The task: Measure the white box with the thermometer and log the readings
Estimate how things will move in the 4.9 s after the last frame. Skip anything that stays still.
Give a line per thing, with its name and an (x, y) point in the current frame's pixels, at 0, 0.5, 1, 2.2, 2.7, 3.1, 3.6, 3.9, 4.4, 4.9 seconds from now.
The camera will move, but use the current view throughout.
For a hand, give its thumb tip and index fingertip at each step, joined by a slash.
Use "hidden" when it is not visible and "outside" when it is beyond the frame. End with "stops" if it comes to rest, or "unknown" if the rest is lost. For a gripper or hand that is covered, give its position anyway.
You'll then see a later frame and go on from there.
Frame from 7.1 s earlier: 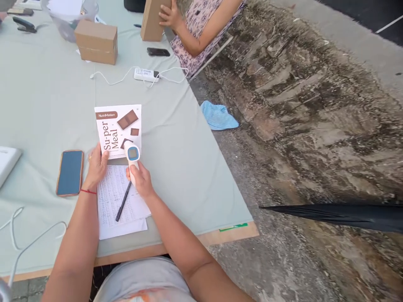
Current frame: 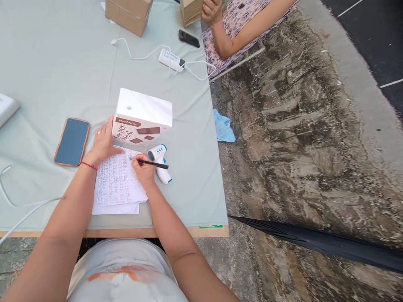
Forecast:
white Super Meal box: (142, 120) (142, 120) (142, 120) (142, 120) (140, 117) (137, 114) (134, 110) stops
white and blue infrared thermometer: (160, 162) (160, 162) (160, 162) (160, 162) (160, 162) (160, 162) (160, 162) (160, 162) (160, 156) (147, 141)
black pen: (152, 164) (153, 164) (154, 164) (154, 164) (154, 164) (154, 173) (117, 179) (118, 176) stops
right hand: (132, 159)/(134, 162) (133, 160)/(135, 162) (135, 160)/(136, 162) (136, 159)/(137, 161) (136, 159)/(137, 161) (138, 159)/(135, 157) (134, 176)/(129, 178) (138, 172)/(136, 164) (155, 161)/(158, 158) (140, 143)/(138, 149)

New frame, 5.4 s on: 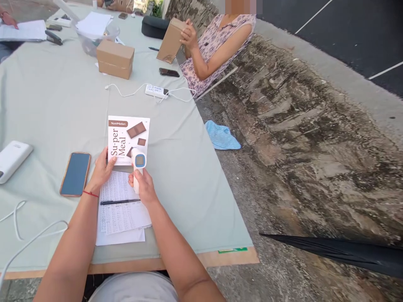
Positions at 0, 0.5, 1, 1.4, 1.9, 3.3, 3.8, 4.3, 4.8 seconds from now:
white Super Meal box: (128, 140) (128, 140) (129, 140) (129, 140) hidden (133, 142) (136, 144) (140, 145) (140, 145)
white and blue infrared thermometer: (139, 166) (138, 167) (138, 167) (137, 167) (137, 168) (162, 180) (164, 187) stops
black pen: (120, 201) (120, 201) (120, 201) (120, 201) (120, 201) (120, 201) (117, 203) (155, 188) (151, 188)
right hand: (132, 168)/(131, 171) (132, 168)/(132, 171) (132, 168)/(133, 172) (132, 168)/(133, 174) (132, 168)/(132, 173) (159, 188)/(166, 180) (133, 202)/(130, 202) (142, 181)/(144, 182) (136, 185)/(138, 186)

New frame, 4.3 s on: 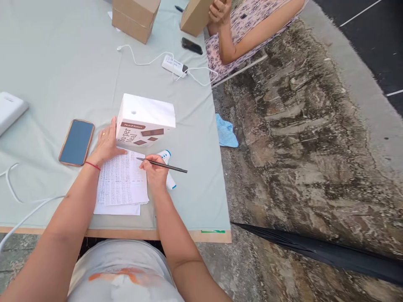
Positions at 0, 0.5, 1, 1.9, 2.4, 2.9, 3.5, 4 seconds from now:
right hand: (143, 159)/(144, 160) (136, 163)/(137, 164) stops

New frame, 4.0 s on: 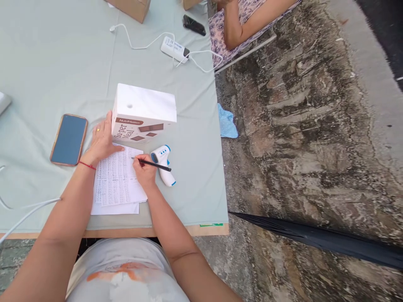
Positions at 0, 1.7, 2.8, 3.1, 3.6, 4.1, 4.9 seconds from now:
white Super Meal box: (144, 114) (136, 107) (133, 104) stops
white and blue infrared thermometer: (163, 164) (160, 156) (139, 142) (140, 140) (141, 141) (140, 142) (172, 162)
black pen: (153, 164) (119, 181) stops
left hand: (121, 149)/(118, 120) (119, 124)/(114, 111) (117, 122)/(115, 112) (118, 121)/(117, 111) (118, 121)/(117, 112) (118, 121)/(116, 110) (119, 121)/(115, 109)
right hand: (134, 160)/(134, 160) (148, 173)/(148, 161) (129, 141)/(129, 148) (128, 140)/(127, 146) (129, 140)/(127, 146) (127, 142)/(127, 144) (157, 164)/(156, 164)

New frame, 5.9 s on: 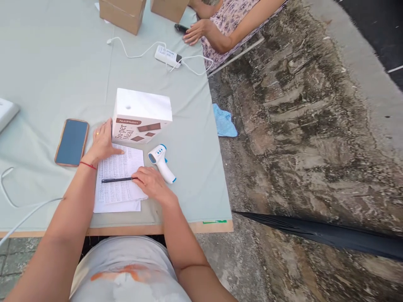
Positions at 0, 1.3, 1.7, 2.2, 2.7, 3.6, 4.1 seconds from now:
black pen: (118, 180) (151, 163) (152, 163) (153, 163) (154, 164) (154, 164) (157, 166)
left hand: (124, 153)/(115, 121) (124, 156)/(115, 119) (124, 156)/(115, 118) (123, 156)/(115, 118) (124, 156)/(115, 118) (124, 155)/(115, 118) (120, 144)/(115, 118)
right hand: (133, 178)/(132, 181) (133, 161)/(135, 163) (134, 160)/(136, 162) (134, 160)/(137, 163) (135, 160)/(138, 162) (136, 160)/(139, 162) (138, 159)/(139, 161)

